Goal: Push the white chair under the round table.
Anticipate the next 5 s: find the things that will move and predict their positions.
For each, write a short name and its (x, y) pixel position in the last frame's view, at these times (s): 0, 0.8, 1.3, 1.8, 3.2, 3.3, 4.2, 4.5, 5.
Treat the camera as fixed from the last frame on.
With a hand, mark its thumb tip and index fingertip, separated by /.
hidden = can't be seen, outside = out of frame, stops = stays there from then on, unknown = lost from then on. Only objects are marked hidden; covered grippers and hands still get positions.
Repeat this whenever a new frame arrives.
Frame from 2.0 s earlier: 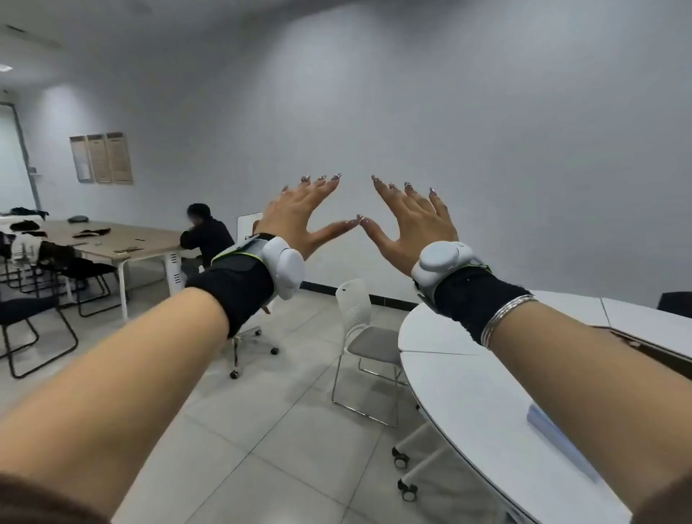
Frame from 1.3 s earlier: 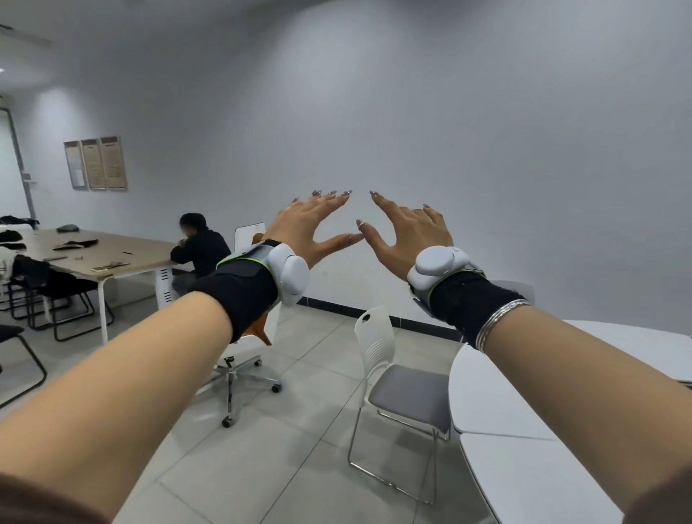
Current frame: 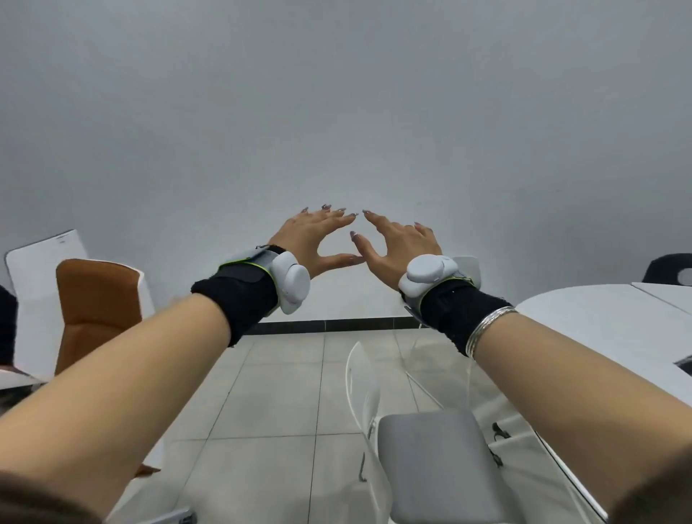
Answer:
white chair with grey seat: (416, 459) (416, 459) (416, 459) (416, 459) (427, 436) (429, 435) (464, 430) (474, 428) (487, 424)
left hand: (358, 257)/(355, 211) (323, 280)/(341, 253) (340, 309)/(363, 283) (336, 355)/(359, 351) (372, 376)/(375, 382) (376, 378)/(380, 383) (421, 383)/(423, 387) (434, 385)/(436, 388) (456, 386)/(456, 388)
right hand: (356, 235)/(366, 211) (318, 258)/(335, 254) (337, 294)/(356, 284) (339, 344)/(361, 337) (379, 390)/(383, 397) (384, 391)/(388, 398) (428, 396)/(432, 400) (442, 398)/(445, 402) (465, 400)/(468, 404)

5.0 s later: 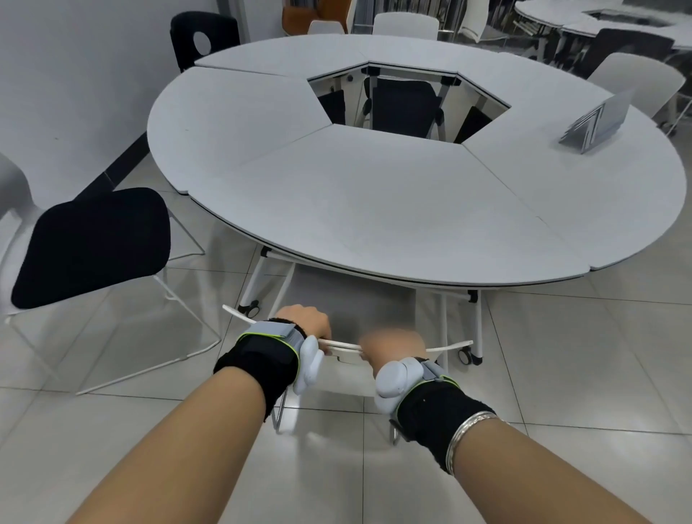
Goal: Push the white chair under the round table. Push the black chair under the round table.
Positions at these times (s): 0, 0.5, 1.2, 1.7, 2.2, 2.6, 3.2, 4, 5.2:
white chair with grey seat: (348, 330) (364, 328) (366, 338) (357, 325) (351, 320) (348, 326) (339, 331) stops
left hand: (330, 349)/(322, 349) (350, 336)/(343, 335) (356, 348)/(348, 347) (358, 315)/(346, 316) (352, 303)/(341, 301) (347, 309)/(337, 307) (313, 256)/(310, 261) outside outside
right hand: (375, 349)/(368, 345) (394, 335)/(388, 330) (402, 349)/(396, 347) (398, 317)/(389, 310) (389, 311)/(380, 301) (385, 314)/(377, 304) (312, 265)/(308, 258) outside outside

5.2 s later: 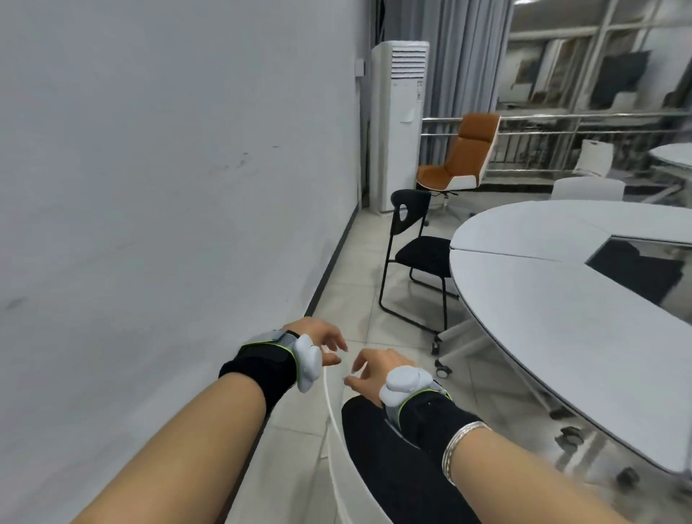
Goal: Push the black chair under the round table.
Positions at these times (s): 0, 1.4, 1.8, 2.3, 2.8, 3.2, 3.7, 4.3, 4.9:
white chair with black seat: (384, 465) (405, 452) (405, 440) (421, 408) (438, 386) (453, 373) (464, 362) (477, 349) (477, 337)
left hand: (337, 361)/(345, 350) (334, 405)/(335, 403) (340, 395)/(340, 393) (376, 375)/(373, 370) (401, 352)/(396, 346) (417, 342)/(412, 339) (438, 333)/(432, 330) (460, 328)/(456, 326) (468, 322)/(466, 321)
right hand: (343, 377)/(353, 370) (343, 430)/(346, 429) (348, 418)/(352, 413) (385, 387)/(385, 385) (407, 364)/(410, 364) (427, 353)/(428, 352) (445, 343)/(447, 342) (469, 334)/(472, 336) (475, 327)/(478, 331)

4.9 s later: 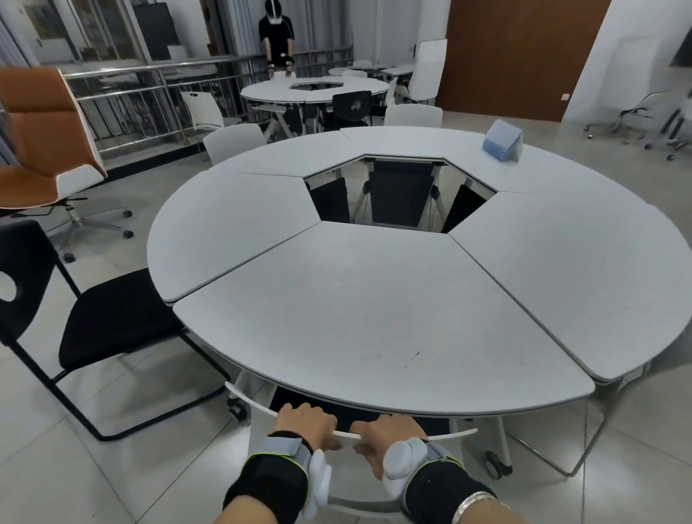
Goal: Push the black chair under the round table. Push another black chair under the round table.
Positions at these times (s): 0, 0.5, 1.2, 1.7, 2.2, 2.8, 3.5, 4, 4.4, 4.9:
white chair with black seat: (351, 427) (350, 425) (350, 435) (253, 399) stops
left hand: (340, 436)/(325, 428) (339, 429)/(323, 422) (337, 433)/(320, 421) (273, 318)/(275, 335) outside outside outside outside outside outside
right hand: (360, 437)/(359, 429) (357, 431)/(358, 424) (352, 438)/(358, 428) (272, 365)/(275, 359) outside outside outside outside outside outside

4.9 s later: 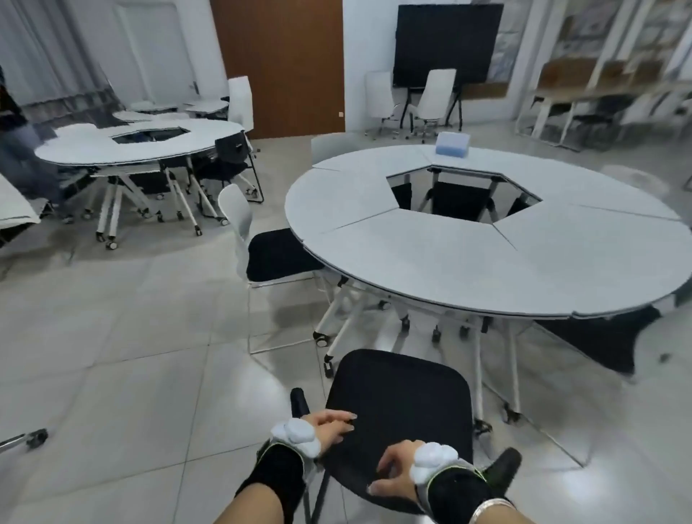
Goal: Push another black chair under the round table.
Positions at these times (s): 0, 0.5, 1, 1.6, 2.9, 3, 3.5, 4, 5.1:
black chair with cutout backrest: (398, 421) (396, 433) (401, 410) (402, 381) (407, 348) (409, 347) (411, 337) (414, 328) (411, 319)
left hand: (348, 432)/(356, 426) (337, 462)/(374, 448) (346, 420)/(382, 416) (357, 379)/(390, 375) (404, 336)/(403, 341) (403, 334)/(403, 339) (406, 319)/(407, 324) (408, 308)/(410, 313) (401, 304)/(401, 308)
right hand: (362, 487)/(371, 466) (400, 504)/(373, 464) (407, 442)/(384, 426) (411, 406)/(390, 387) (416, 354)/(401, 340) (417, 351)/(402, 339) (419, 333)/(406, 323) (422, 324)/(409, 317) (414, 324)/(400, 315)

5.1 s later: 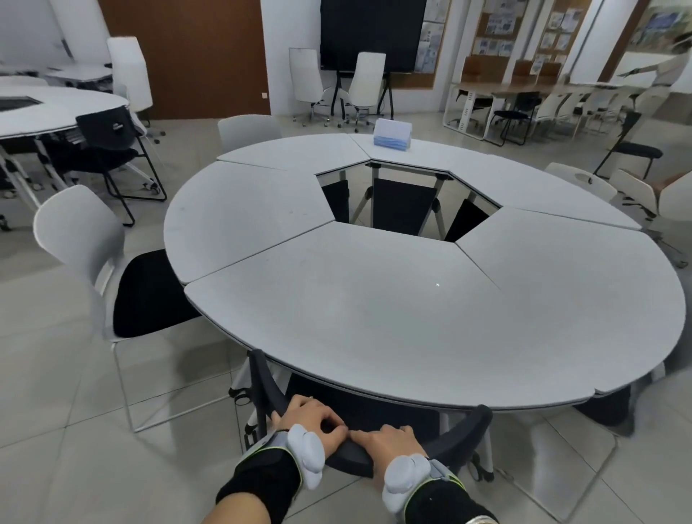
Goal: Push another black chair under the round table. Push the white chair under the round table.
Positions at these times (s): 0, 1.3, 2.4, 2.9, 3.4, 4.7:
black chair with cutout backrest: (362, 423) (319, 430) stops
left hand: (345, 422)/(347, 424) outside outside outside outside (29, 189)/(40, 189)
right hand: (371, 456)/(345, 430) outside outside outside outside (20, 191)/(39, 198)

